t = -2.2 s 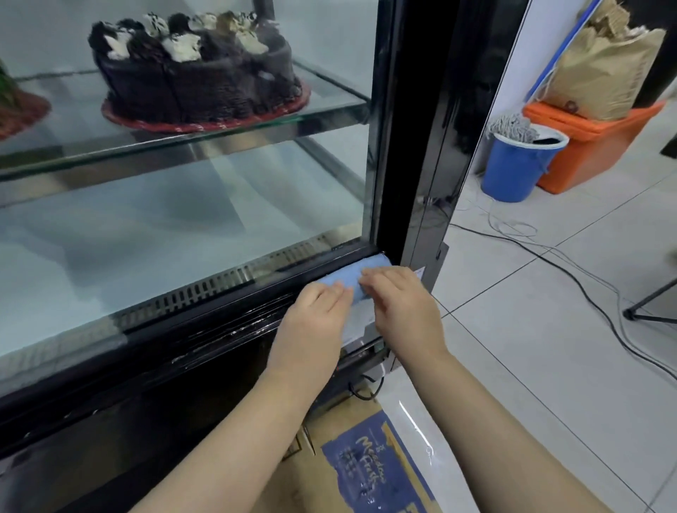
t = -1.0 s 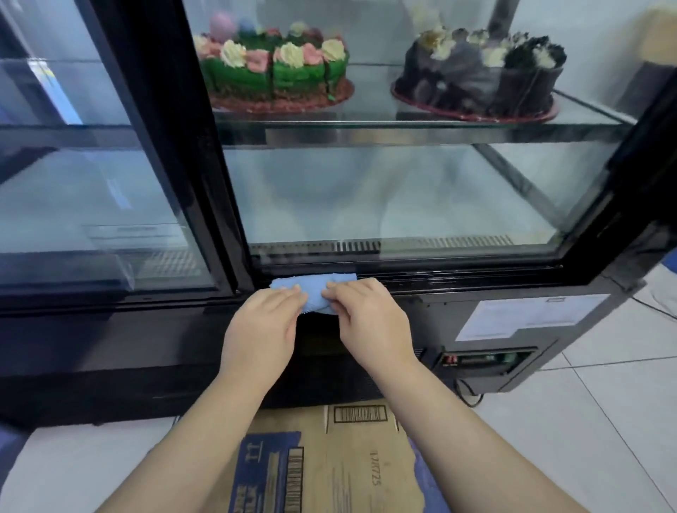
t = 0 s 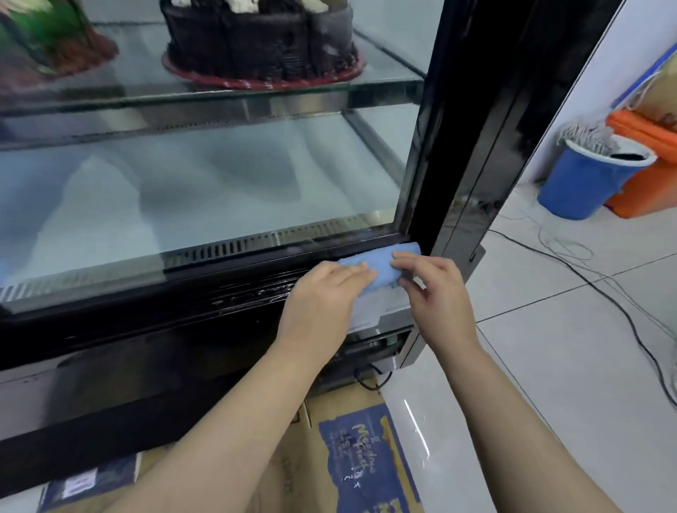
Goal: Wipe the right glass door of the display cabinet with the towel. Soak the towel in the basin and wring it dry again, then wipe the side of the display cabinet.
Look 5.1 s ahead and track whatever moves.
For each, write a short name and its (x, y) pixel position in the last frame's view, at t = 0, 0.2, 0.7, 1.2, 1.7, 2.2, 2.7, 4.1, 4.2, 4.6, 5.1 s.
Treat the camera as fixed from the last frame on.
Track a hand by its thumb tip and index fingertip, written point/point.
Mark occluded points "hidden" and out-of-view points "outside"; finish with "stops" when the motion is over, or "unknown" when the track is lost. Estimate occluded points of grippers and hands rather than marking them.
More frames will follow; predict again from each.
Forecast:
blue towel: (381, 265) (372, 267) (159, 362) (285, 467) outside hidden hidden outside outside outside outside
left hand: (342, 293)/(368, 275) (337, 276)/(358, 262) (138, 337)/(138, 308) (259, 454)/(261, 437) outside unknown
right hand: (405, 279)/(391, 261) (399, 273)/(387, 260) (189, 328)/(178, 321) (307, 474)/(308, 446) outside unknown

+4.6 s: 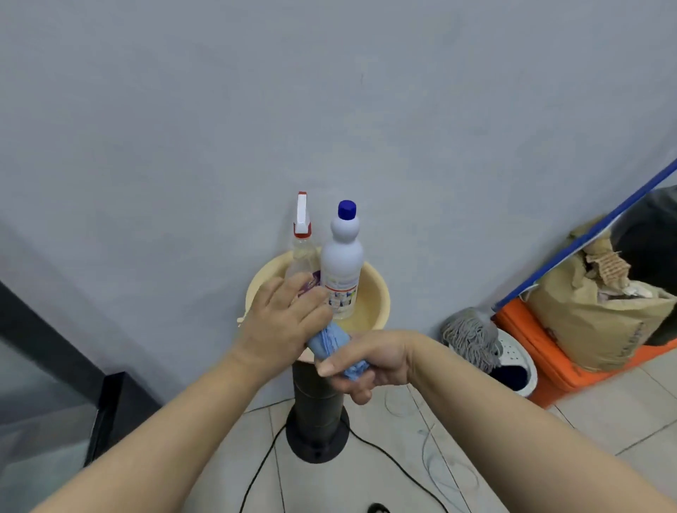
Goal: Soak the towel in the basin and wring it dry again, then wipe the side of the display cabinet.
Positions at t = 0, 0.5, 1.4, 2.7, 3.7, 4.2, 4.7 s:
blue towel: (331, 344) (316, 315) (334, 294) (325, 306) (326, 295) (207, 340) outside
left hand: (317, 298)/(322, 307) (303, 315)/(303, 309) (312, 283)/(322, 278) (316, 318)/(319, 312) (321, 304)/(316, 282) (194, 334)/(179, 334) outside
right hand: (316, 378)/(335, 371) (328, 311)/(318, 306) (339, 319)/(352, 304) (332, 300)/(329, 295) (326, 314)/(337, 289) (214, 334)/(217, 334) outside

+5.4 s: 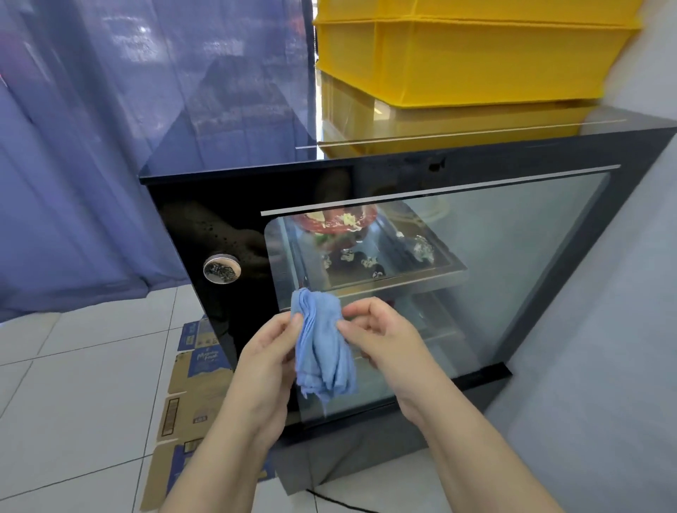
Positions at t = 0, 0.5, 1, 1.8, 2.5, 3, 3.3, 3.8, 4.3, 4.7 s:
blue towel: (322, 345) (339, 334) (346, 316) (349, 286) (290, 251) (275, 255) (230, 240) (332, 239) (418, 202) (458, 195)
left hand: (304, 317)/(321, 325) (323, 316)/(335, 303) (302, 314)/(293, 312) (326, 253)/(333, 253) (176, 236)/(150, 181) (176, 236)/(150, 179) (163, 240)/(141, 183) (197, 256)/(167, 195) (296, 244)/(283, 186) (361, 233)/(353, 178)
right hand: (334, 321)/(337, 314) (370, 297)/(360, 317) (387, 285)/(381, 282) (368, 245)/(362, 245) (284, 275)/(272, 232) (254, 271)/(248, 225) (203, 255)/(198, 200) (311, 236)/(328, 191) (415, 183)/(466, 157) (462, 174)/(509, 151)

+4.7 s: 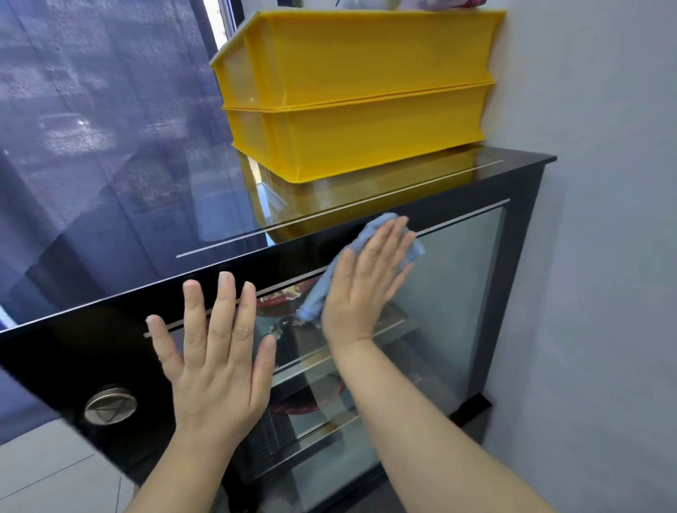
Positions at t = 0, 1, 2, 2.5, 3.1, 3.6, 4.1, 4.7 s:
blue towel: (360, 264) (517, 207) (460, 212) (473, 229) (480, 251) (331, 287) (238, 384) (264, 370)
left hand: (265, 328)/(241, 276) (439, 274)/(437, 228) (374, 270)/(367, 220) (400, 285)/(399, 239) (362, 318)/(357, 278) (224, 374)/(202, 332) (133, 418)/(96, 375) (167, 407)/(125, 377)
right hand: (356, 246)/(397, 215) (522, 192)/(545, 174) (479, 190)/(513, 181) (474, 215)/(503, 194) (478, 239)/(500, 213) (304, 289)/(329, 243) (219, 402)/(196, 373) (232, 376)/(235, 344)

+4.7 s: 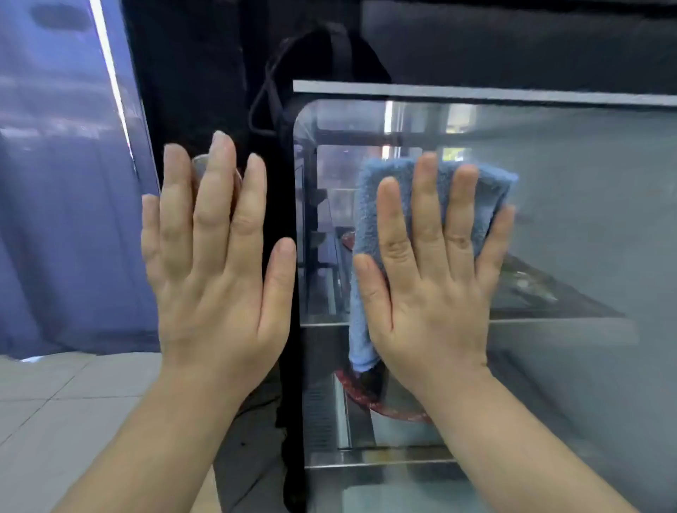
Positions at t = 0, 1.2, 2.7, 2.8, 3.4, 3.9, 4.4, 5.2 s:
blue towel: (421, 241) (517, 155) outside outside outside outside (524, 280) (404, 250)
left hand: (275, 230)/(244, 155) (266, 287)/(231, 196) (629, 309)/(650, 227) (622, 308)/(644, 226) (598, 336)/(627, 260) (489, 354)/(491, 284) (319, 359)/(304, 288) (235, 397)/(218, 321)
right hand: (366, 241)/(398, 168) (469, 143)/(518, 40) outside outside outside outside (484, 262)/(542, 192) (353, 243)/(377, 165)

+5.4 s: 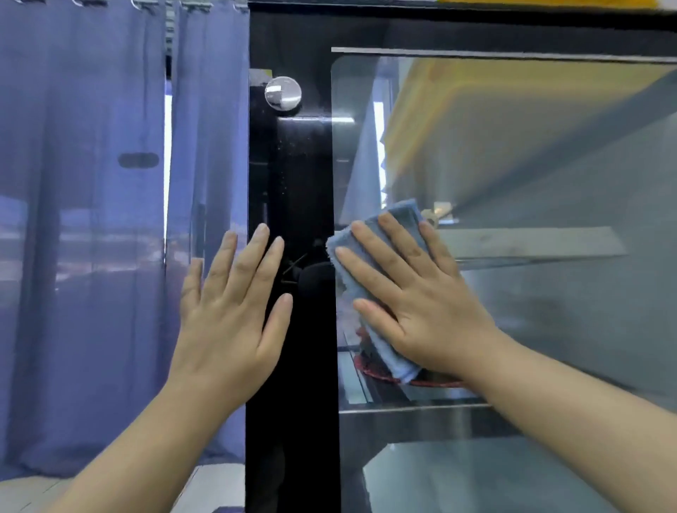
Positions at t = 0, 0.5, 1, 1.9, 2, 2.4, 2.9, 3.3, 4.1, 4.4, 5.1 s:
blue towel: (385, 283) (430, 252) (509, 220) (626, 281) outside outside outside (626, 315) (452, 323) (424, 304) (403, 356)
left hand: (283, 296)/(276, 237) (293, 331)/(286, 269) (385, 310)/(369, 253) (572, 313)/(558, 257) (596, 324)/(580, 270) (617, 346)/(610, 291) (540, 366)/(538, 307) (452, 365)/(443, 309) (317, 391)/(308, 328) (270, 419)/(265, 351) (264, 482)/(258, 410)
right hand: (357, 294)/(342, 246) (398, 259)/(393, 206) (481, 204)/(492, 159) (597, 278)/(594, 230) outside outside outside (598, 298)/(629, 254) (412, 314)/(431, 263) (386, 302)/(388, 251) (375, 359)/(372, 307)

